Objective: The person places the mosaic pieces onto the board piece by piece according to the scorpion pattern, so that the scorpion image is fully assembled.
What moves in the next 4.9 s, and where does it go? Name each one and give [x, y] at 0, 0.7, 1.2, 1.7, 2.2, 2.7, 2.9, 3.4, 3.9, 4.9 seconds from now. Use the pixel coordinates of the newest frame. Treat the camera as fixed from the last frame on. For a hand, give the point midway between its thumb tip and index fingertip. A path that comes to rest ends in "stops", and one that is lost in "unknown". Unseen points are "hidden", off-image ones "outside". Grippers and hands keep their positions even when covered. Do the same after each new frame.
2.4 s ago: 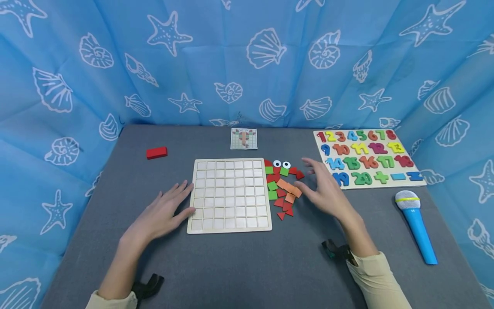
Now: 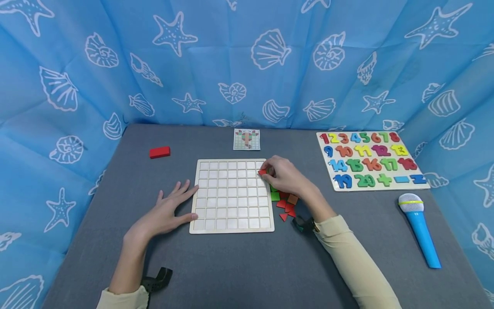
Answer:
green square tile: [287, 173] [287, 173] [287, 173] [287, 173] [287, 173] [290, 175] [291, 171] [273, 170] [256, 170] [252, 174]
right hand: [267, 174] [264, 172] [283, 165] [293, 169] [291, 174] [293, 175] [293, 171] [279, 168] [262, 168] [256, 174]

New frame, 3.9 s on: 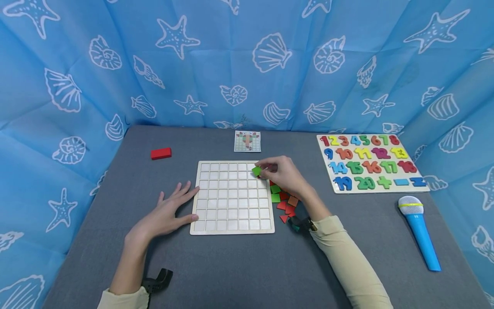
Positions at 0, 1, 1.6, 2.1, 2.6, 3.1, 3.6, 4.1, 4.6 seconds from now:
red quarter-circle tile: [271, 166] [271, 166] [271, 166] [271, 165] [271, 165] [259, 165] [250, 167] stops
right hand: [262, 170] [256, 176] [277, 167] [274, 165] [276, 166] [265, 163] [255, 163] [254, 166] [258, 166]

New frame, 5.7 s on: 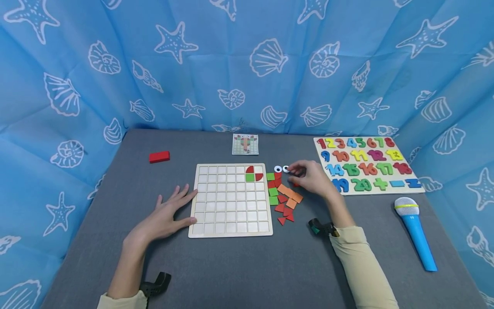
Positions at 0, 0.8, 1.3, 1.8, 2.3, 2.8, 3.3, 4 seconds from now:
round eye tile: [286, 169] [286, 169] [286, 169] [288, 170] [282, 166] [256, 168] [240, 170] [240, 170]
right hand: [293, 174] [300, 186] [297, 179] [291, 171] [285, 167] [260, 168] [244, 166] [244, 170]

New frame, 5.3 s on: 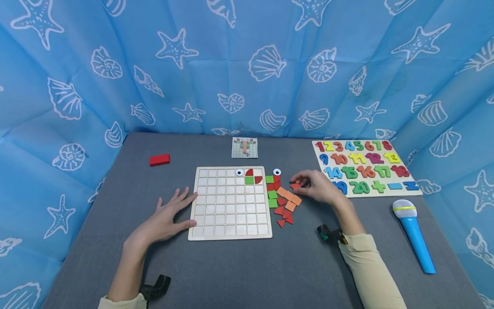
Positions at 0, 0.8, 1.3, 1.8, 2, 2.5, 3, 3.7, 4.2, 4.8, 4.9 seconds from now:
red quarter-circle tile: [295, 186] [277, 178] [248, 178] [239, 180] stops
orange square tile: [282, 191] [282, 191] hidden hidden hidden hidden hidden [283, 190] [280, 188] [260, 183] [254, 182]
right hand: [298, 187] [280, 180] [250, 177] [242, 179] [242, 179] [250, 179] [278, 187] [286, 191] [282, 188] [264, 184] [259, 183]

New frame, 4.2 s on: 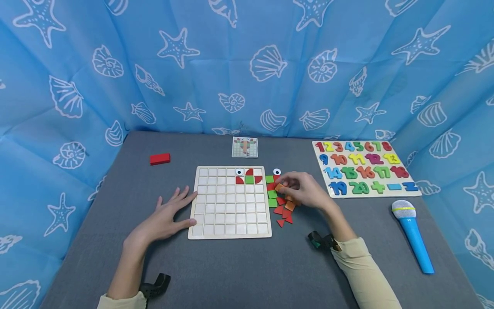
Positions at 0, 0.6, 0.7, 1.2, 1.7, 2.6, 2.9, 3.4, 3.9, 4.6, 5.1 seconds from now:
orange square tile: [280, 188] [261, 182] [254, 182] [233, 179] stops
red quarter-circle tile: [276, 178] [276, 178] [276, 178] [276, 178] [276, 178] [276, 178] [276, 178] [277, 177] [279, 178] [254, 178] [226, 177]
right hand: [282, 188] [265, 183] [259, 183] [238, 180] [235, 181] [268, 180] [281, 179] [279, 179] [282, 180] [257, 181] [228, 181]

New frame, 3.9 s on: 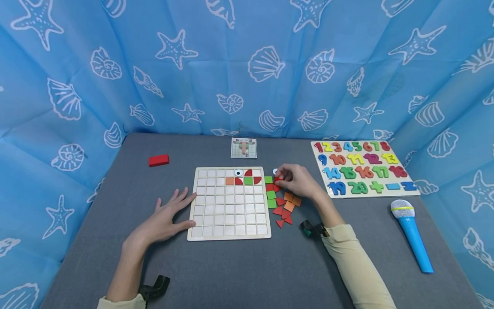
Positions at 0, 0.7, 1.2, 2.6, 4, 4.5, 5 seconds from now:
red quarter-circle tile: [278, 179] [253, 179] [225, 178] [221, 181] stops
green square tile: [269, 179] [269, 179] [269, 179] [269, 179] [271, 180] [253, 181] [226, 183]
right hand: [281, 180] [256, 182] [227, 182] [230, 182] [272, 180] [258, 181] [232, 184]

